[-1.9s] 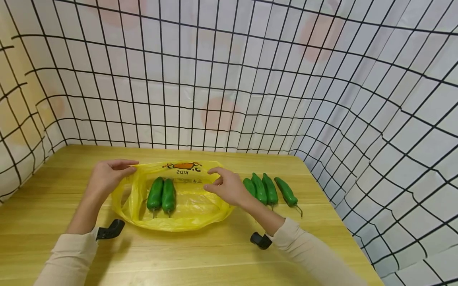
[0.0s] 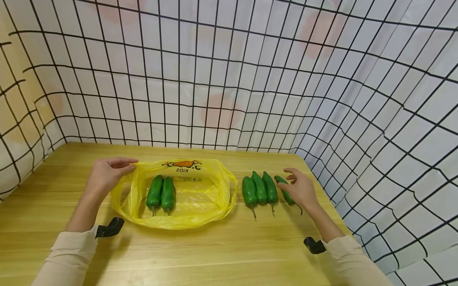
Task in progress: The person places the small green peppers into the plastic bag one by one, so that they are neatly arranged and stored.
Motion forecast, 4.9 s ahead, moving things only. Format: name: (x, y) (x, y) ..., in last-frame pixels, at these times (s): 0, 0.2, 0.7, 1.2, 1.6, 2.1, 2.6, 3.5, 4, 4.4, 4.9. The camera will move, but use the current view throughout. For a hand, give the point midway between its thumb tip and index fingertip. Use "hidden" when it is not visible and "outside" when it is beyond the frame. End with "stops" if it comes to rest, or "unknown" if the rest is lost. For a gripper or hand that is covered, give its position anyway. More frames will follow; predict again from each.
slender curved green pepper: (286, 190) (286, 190) (286, 190) (286, 190) (286, 189) (286, 189) (286, 190) (284, 185) (280, 177) (275, 172) (261, 168)
right hand: (284, 176) (287, 178) (289, 183) (289, 187) (289, 187) (289, 188) (289, 189) (287, 183) (283, 176) (278, 170) (265, 167)

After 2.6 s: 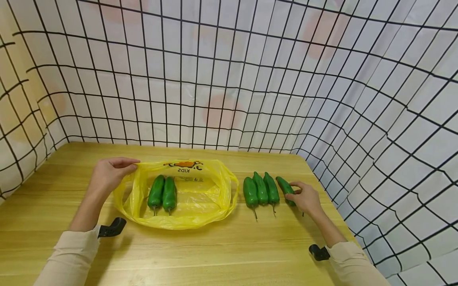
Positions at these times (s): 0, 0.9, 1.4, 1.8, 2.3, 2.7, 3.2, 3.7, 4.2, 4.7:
slender curved green pepper: (288, 191) (286, 185) (282, 178) (276, 172) (263, 169) (256, 167) (245, 168) (231, 171) (218, 176) (209, 181)
right hand: (290, 189) (289, 183) (285, 177) (279, 171) (267, 168) (259, 168) (249, 168) (235, 171) (222, 177) (212, 181)

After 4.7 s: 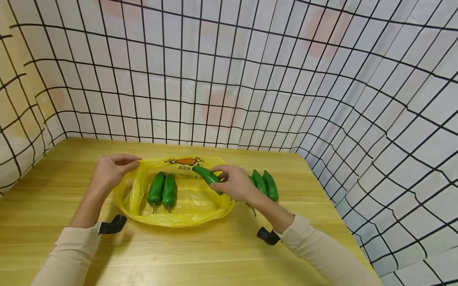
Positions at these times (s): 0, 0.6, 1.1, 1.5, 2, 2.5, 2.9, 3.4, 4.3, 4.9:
slender curved green pepper: (210, 179) (199, 178) (193, 179) (190, 181) (187, 185) (187, 186) (185, 188) (184, 190) stops
right hand: (213, 179) (201, 178) (195, 178) (192, 180) (189, 183) (189, 184) (187, 188) (186, 191) stops

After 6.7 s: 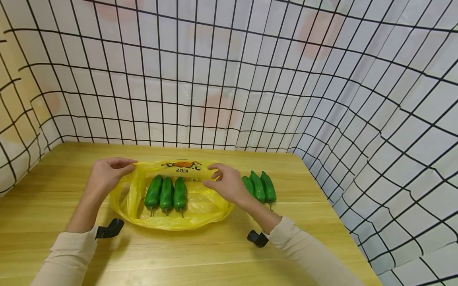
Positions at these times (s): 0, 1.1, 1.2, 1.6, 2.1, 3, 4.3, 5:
right hand: (209, 175) (251, 172) (254, 173) (265, 177) (271, 181) (273, 186) (272, 186) (274, 181)

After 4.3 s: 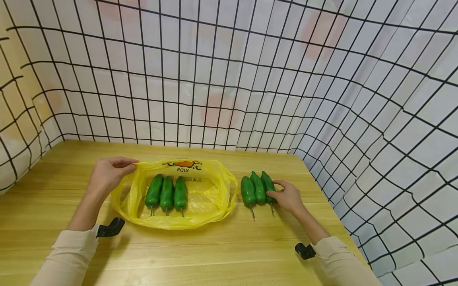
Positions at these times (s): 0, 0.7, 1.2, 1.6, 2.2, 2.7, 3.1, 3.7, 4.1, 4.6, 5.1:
plump pointed green pepper: (268, 188) (271, 183) (269, 180) (265, 175) (257, 172) (248, 170) (240, 171) (228, 176) (223, 181) (217, 183) (208, 182)
right hand: (273, 186) (275, 181) (274, 178) (270, 173) (261, 171) (252, 170) (245, 171) (234, 175) (228, 180) (221, 181) (213, 181)

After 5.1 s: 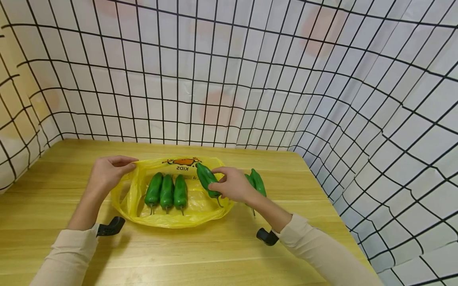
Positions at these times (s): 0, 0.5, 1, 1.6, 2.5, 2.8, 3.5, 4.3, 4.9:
plump pointed green pepper: (208, 180) (203, 181) (199, 183) (195, 188) (195, 190) (194, 191) (197, 197) stops
right hand: (212, 179) (207, 180) (204, 181) (199, 185) (200, 188) (199, 189) (201, 193) stops

